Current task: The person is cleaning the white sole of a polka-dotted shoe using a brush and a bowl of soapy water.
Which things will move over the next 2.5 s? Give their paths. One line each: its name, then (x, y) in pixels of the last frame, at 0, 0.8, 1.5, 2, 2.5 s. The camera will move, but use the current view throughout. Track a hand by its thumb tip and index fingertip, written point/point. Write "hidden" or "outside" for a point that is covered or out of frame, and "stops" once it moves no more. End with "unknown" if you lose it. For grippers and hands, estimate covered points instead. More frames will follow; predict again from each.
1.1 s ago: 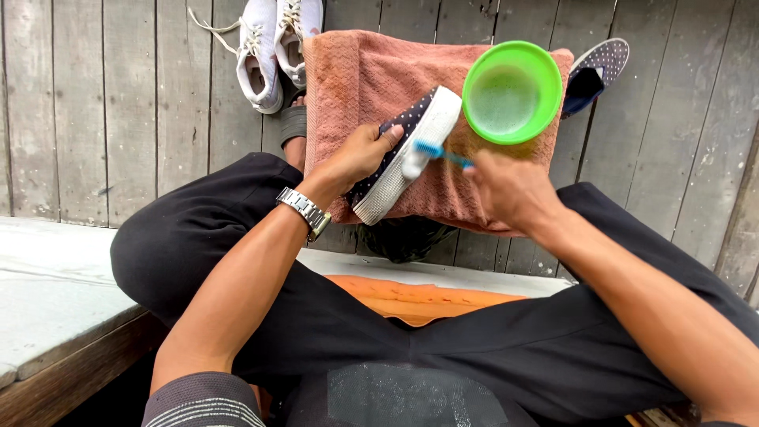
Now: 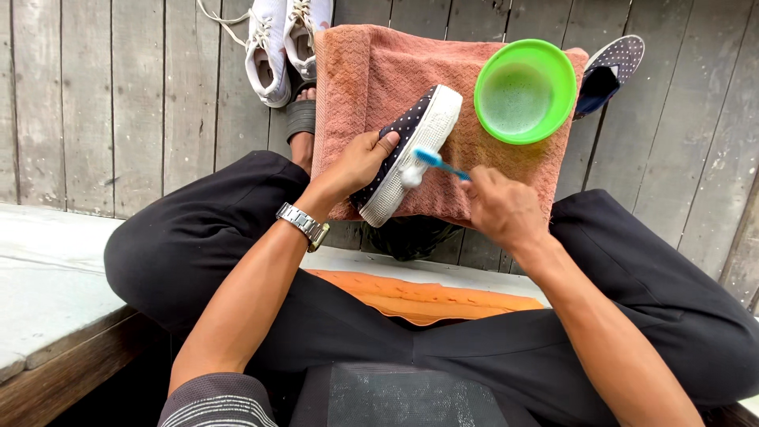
blue toothbrush: (444, 166) (453, 156) (442, 164) (426, 185) (428, 176)
right hand: (468, 182)/(475, 183) (466, 180)/(481, 184) (458, 188)/(471, 186) (444, 204)/(459, 209) (444, 203)/(456, 202)

